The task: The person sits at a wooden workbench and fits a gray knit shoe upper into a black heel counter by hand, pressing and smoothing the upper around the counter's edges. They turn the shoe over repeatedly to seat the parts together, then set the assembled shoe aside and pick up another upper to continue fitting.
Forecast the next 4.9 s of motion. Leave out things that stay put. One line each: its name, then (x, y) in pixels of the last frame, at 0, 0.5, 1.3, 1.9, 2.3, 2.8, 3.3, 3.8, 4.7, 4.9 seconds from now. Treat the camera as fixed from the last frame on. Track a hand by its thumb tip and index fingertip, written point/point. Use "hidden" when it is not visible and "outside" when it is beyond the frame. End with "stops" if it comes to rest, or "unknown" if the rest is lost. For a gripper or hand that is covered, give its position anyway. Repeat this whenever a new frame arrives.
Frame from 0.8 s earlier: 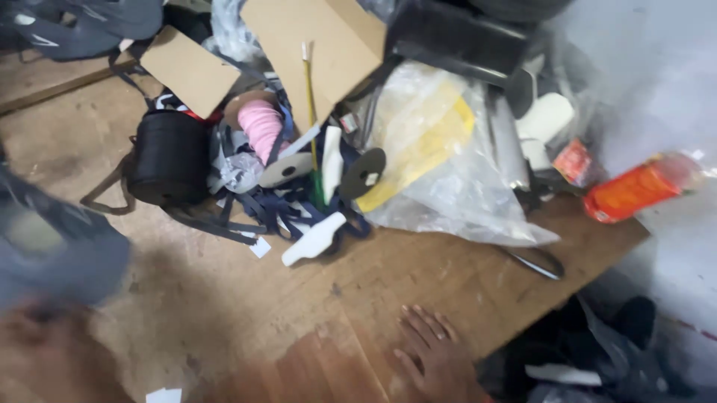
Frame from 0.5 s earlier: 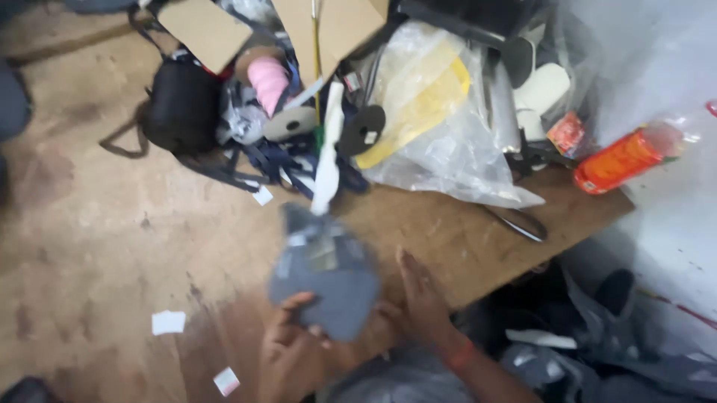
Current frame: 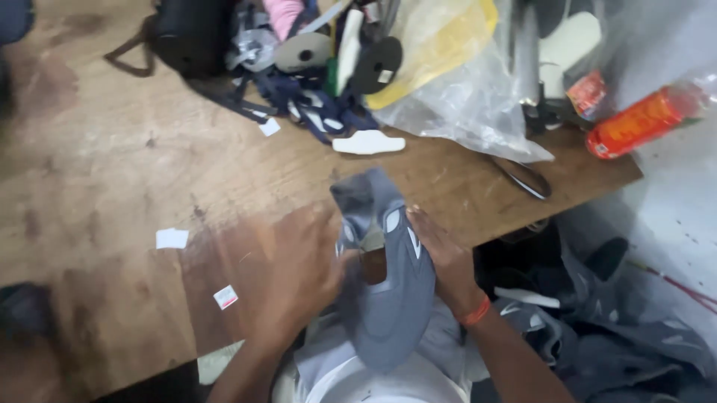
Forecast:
gray knit shoe upper: (383, 269) (382, 266) (362, 195) (369, 175) (374, 186) (368, 172) (390, 153) (388, 176) (384, 187) (386, 191)
left hand: (355, 258)/(335, 214) (328, 188)/(310, 155) (366, 225)/(355, 211) (362, 178)/(357, 178) (365, 223)/(369, 205) (384, 220)/(377, 193) (384, 220)/(375, 187) (384, 215)/(381, 191) (378, 225)/(378, 205) (386, 215)/(387, 200)
right hand: (416, 244)/(407, 212) (420, 235)/(420, 202) (365, 245)/(360, 230) (380, 205)/(382, 193) (394, 209)/(391, 196) (362, 202)/(361, 189) (373, 172)/(378, 158) (381, 203)/(370, 194) (385, 215)/(376, 198) (377, 220)/(367, 192)

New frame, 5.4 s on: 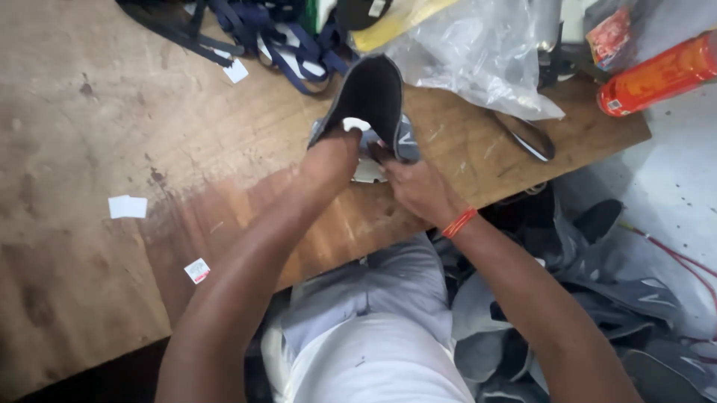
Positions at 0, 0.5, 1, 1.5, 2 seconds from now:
gray knit shoe upper: (365, 114) (357, 117) (357, 133) (354, 141) (362, 124)
left hand: (346, 152)/(352, 140) (343, 155)/(349, 143) (333, 187)/(343, 168) (344, 180)/(349, 159) (356, 153)/(358, 138)
right hand: (381, 168)/(369, 146) (384, 175)/(362, 147) (383, 183)/(367, 144) (368, 177)/(356, 144) (374, 176)/(370, 165)

